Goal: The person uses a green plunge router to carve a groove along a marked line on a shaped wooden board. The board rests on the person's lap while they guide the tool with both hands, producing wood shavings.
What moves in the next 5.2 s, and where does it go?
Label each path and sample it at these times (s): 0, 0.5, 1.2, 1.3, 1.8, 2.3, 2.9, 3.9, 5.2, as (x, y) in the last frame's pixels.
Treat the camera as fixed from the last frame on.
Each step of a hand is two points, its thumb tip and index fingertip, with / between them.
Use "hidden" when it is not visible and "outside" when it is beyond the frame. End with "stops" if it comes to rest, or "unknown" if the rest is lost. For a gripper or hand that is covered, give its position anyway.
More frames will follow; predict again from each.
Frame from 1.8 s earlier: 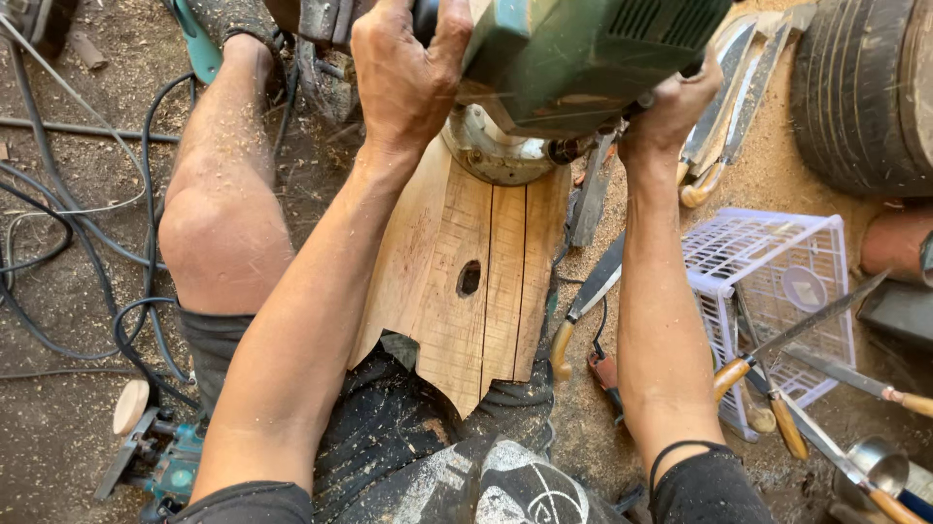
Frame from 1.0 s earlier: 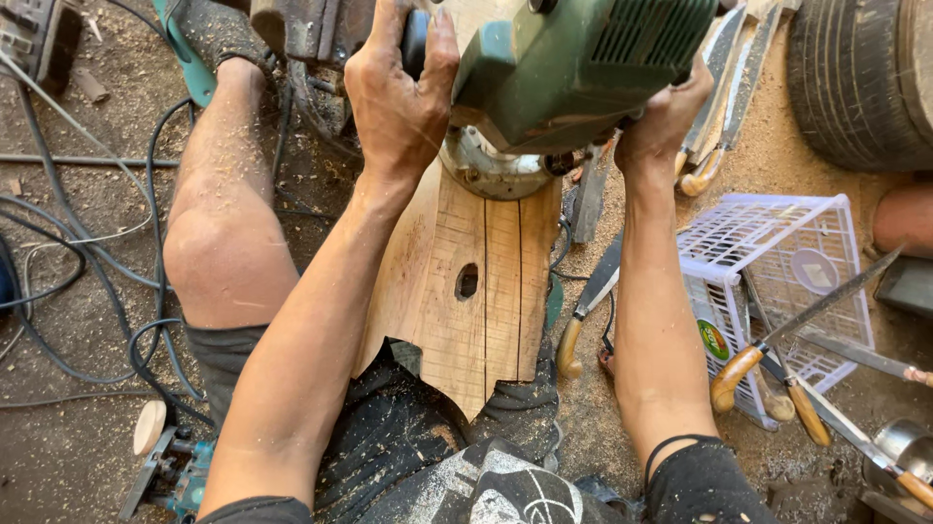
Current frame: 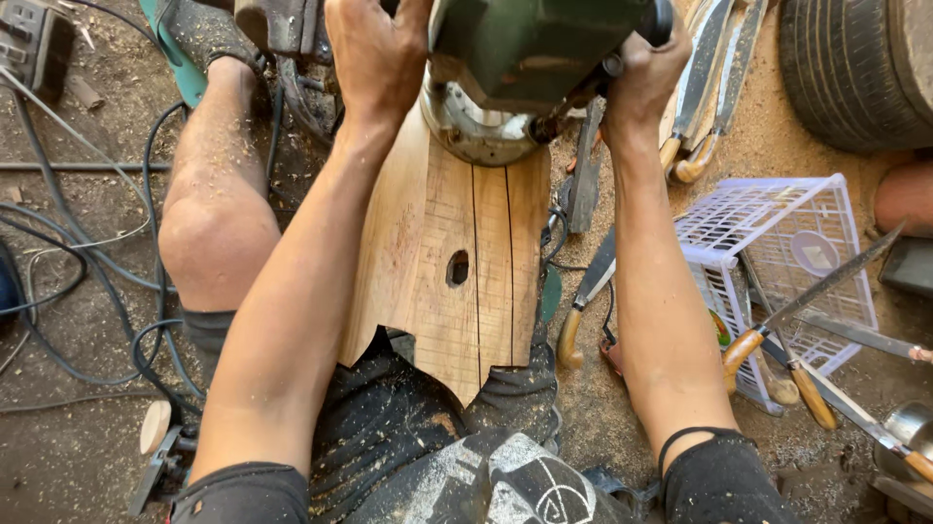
green plunge router: (528, 51) (537, 94) (544, 109) (545, 108) (548, 116) (551, 122) (552, 117) (548, 125) (557, 136)
left hand: outside (432, 28)/(419, 48) (440, 38)/(424, 72) (440, 40)/(426, 69) (443, 43)/(432, 66) (443, 52)/(428, 81) (441, 48)/(432, 62) (439, 55)/(433, 62) (440, 68)/(439, 50)
right hand: (622, 22)/(624, 39) (633, 80)/(629, 85) (640, 87)/(636, 88) (637, 91)/(635, 91) (642, 99)/(639, 96) (643, 109)/(643, 110) (642, 103)/(639, 97) (637, 107)/(636, 104) (642, 122)/(636, 122)

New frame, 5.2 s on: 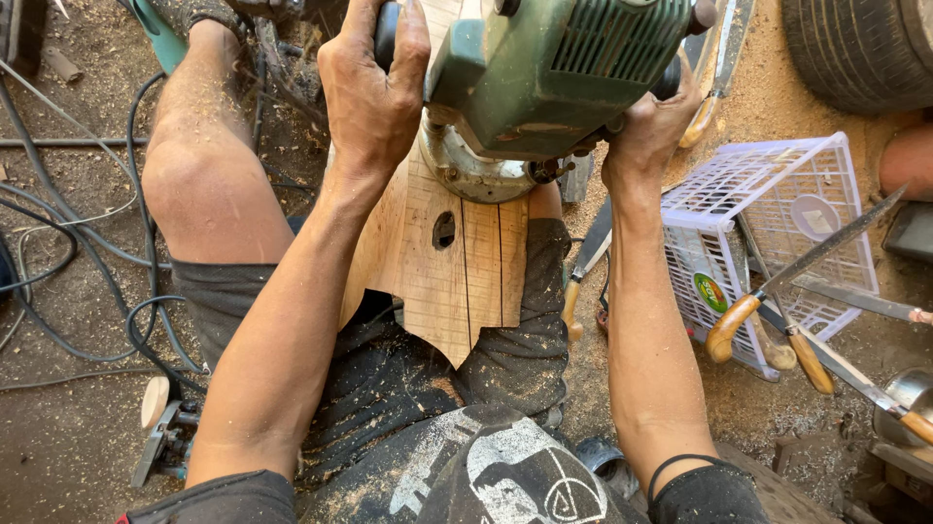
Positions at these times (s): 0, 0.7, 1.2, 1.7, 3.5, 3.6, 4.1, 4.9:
green plunge router: (538, 86) (542, 101) (545, 113) (550, 127) (532, 62) (536, 80) (543, 109) (521, 47)
left hand: (411, 10)/outside (416, 32)/(411, 37) (420, 49)/(414, 29) (425, 71)/(422, 57) unknown
right hand: (626, 70)/(621, 71) (631, 87)/(627, 86) (632, 104)/(627, 102) (643, 109)/(641, 120) (631, 55)/(629, 53) (635, 77)/(630, 77) (639, 109)/(637, 106) (616, 40)/(620, 54)

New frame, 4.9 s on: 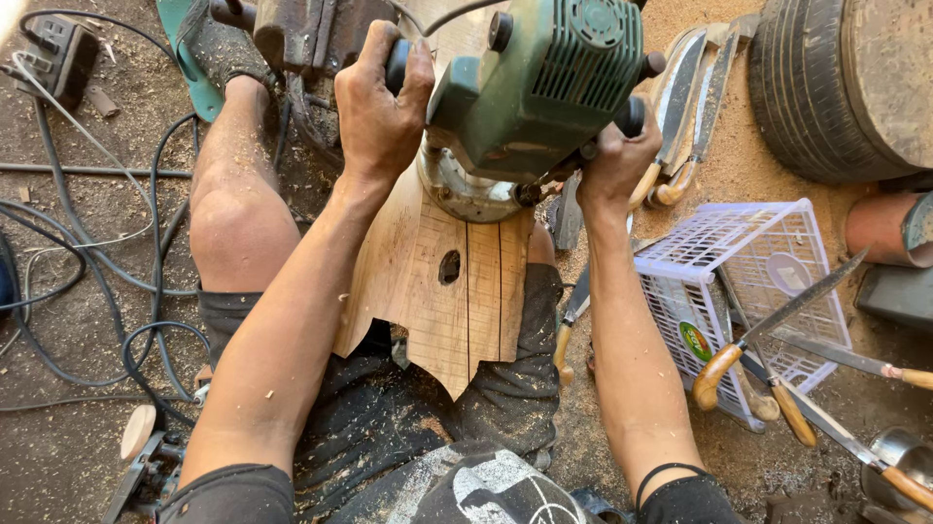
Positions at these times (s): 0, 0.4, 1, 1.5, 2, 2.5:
green plunge router: (522, 114) (516, 81) (538, 164) (529, 141) (523, 114) (518, 109)
left hand: (418, 46)/(409, 63) (421, 3)/(417, 5) (434, 106)/(420, 117) (419, 74)/(416, 80) unknown
right hand: (602, 112)/(606, 124) (598, 70)/(607, 88) (613, 166)/(613, 161) (609, 153)/(613, 151) (602, 112)/(609, 123) (601, 107)/(603, 115)

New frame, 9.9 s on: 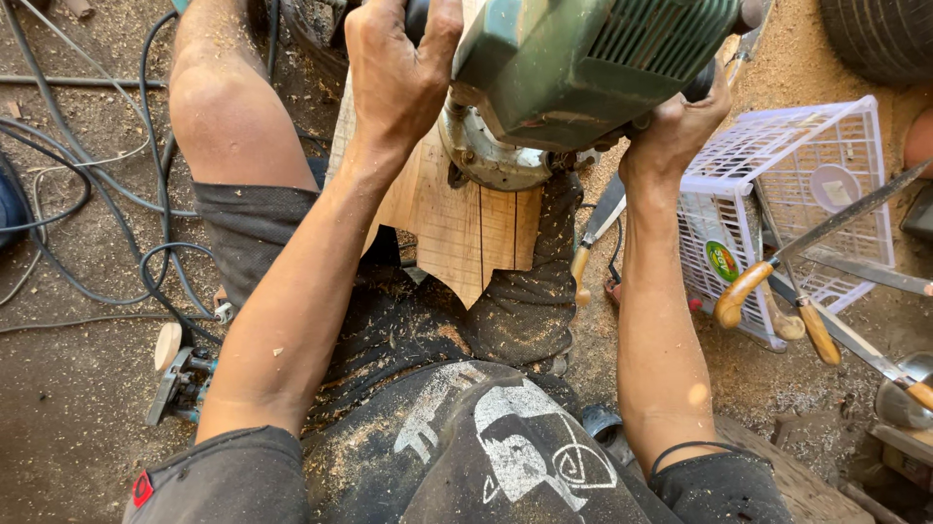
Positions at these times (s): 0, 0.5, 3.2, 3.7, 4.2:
green plunge router: (563, 71) (559, 72) (577, 105) (578, 114) (582, 125)
left hand: outside/(426, 37) (449, 3)/(434, 26) (463, 47)/(444, 44) (465, 57)/(448, 56) (469, 71)/(451, 73)
right hand: (662, 74)/(662, 75) (660, 72)/(659, 71) (670, 101)/(670, 111) (670, 105)/(665, 116) (674, 117)/(666, 124)

